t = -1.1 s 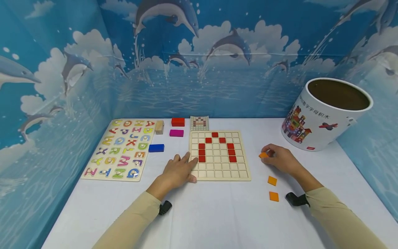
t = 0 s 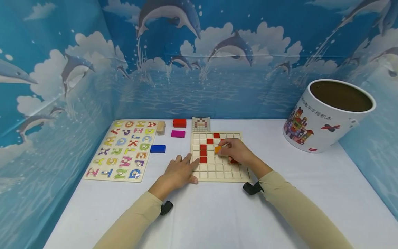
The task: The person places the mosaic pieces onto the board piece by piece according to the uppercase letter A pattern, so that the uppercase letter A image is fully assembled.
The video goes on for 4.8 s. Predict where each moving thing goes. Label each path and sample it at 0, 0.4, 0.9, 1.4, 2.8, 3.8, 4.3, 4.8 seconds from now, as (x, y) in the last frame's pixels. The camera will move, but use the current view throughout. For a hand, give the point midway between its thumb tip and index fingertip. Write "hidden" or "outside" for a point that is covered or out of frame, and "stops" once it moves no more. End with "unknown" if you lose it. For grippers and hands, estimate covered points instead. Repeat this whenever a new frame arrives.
orange square mosaic tile: (218, 149) (211, 153) stops
orange square mosaic tile: (274, 182) (274, 182) (274, 182) (274, 182) (269, 160) (218, 153) stops
right hand: (225, 148) (217, 153) (249, 152) (278, 178) (273, 159) (225, 153) (248, 158) (281, 185)

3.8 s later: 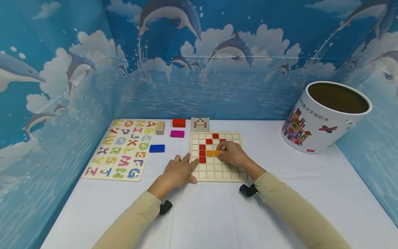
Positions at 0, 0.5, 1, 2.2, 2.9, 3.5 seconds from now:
orange square mosaic tile: (273, 197) (273, 197) (273, 197) (275, 193) (247, 145) (225, 153)
right hand: (224, 153) (247, 158) (279, 185) (277, 190) (253, 146) (232, 154)

